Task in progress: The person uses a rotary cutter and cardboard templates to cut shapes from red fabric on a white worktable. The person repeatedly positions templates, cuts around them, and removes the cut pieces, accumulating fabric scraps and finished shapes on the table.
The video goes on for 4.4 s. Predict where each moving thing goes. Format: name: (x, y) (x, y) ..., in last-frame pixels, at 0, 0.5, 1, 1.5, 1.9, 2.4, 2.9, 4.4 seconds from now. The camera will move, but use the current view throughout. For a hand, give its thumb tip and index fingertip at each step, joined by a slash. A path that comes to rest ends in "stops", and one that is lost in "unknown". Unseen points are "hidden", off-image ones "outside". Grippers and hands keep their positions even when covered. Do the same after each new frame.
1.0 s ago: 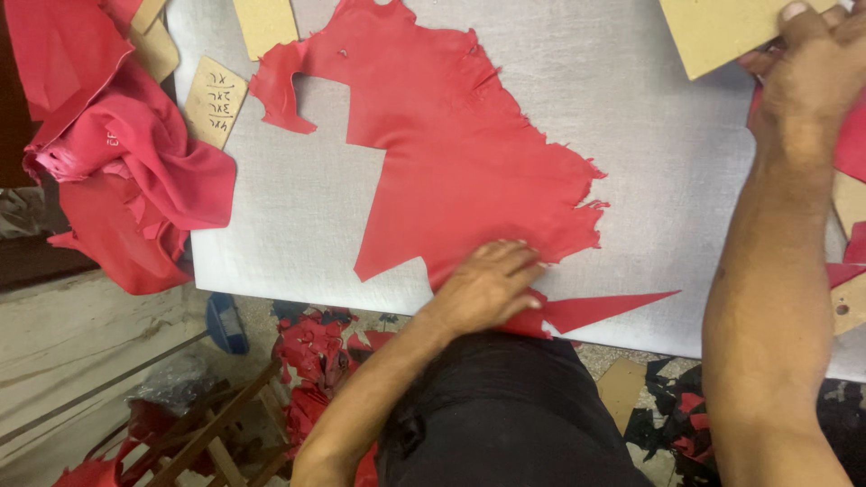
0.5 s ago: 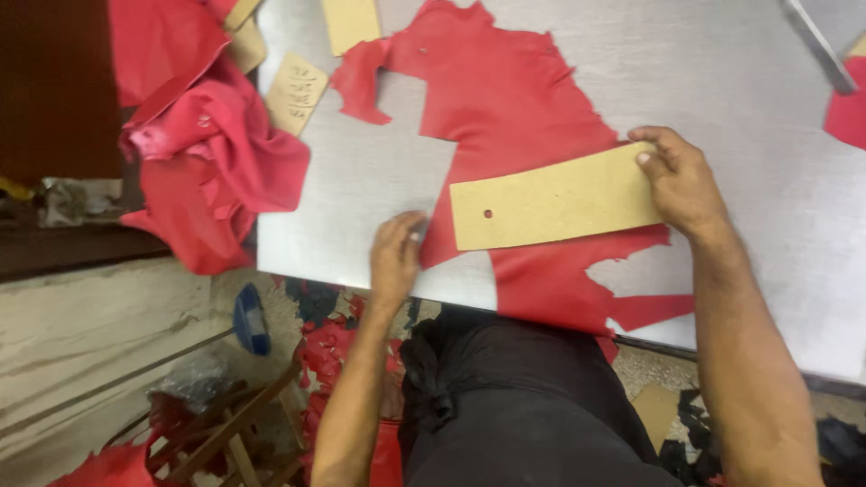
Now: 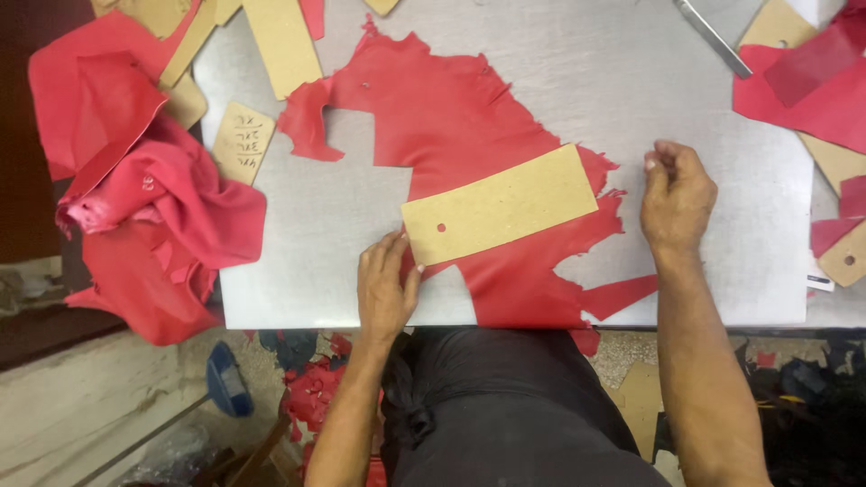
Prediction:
long cardboard template with a hole: (499, 207) (461, 212) (451, 217) (451, 217) (451, 217) (451, 217) (457, 212) (507, 217)
ragged red leather piece with cutouts: (476, 156) (472, 146) (467, 147) (464, 146) (462, 148) (464, 146) (464, 141) (477, 169)
left hand: (426, 267)/(412, 234) (512, 265)/(511, 218) (548, 237)/(546, 199) (527, 225)/(544, 191) (522, 233)/(551, 202) (521, 225)/(539, 186) (455, 259)/(457, 224) (408, 258)/(406, 230)
right hand: (646, 166)/(653, 149) (598, 233)/(614, 235) (548, 259)/(542, 251) (551, 233)/(552, 215) (560, 311)/(559, 315) (564, 229)/(570, 230) (514, 309)/(507, 275) (579, 248)/(585, 235)

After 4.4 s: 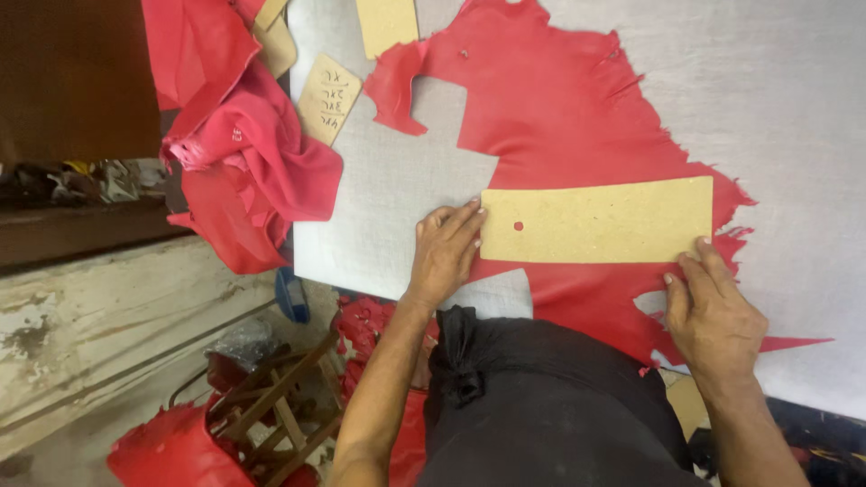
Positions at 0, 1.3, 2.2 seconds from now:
ragged red leather piece with cutouts: (575, 160) (559, 144) (571, 152)
left hand: (476, 242)/(480, 214) (661, 250)/(684, 204) (499, 248)/(507, 221)
right hand: (673, 274)/(686, 261) (727, 230)/(738, 234) (691, 256)/(696, 249)

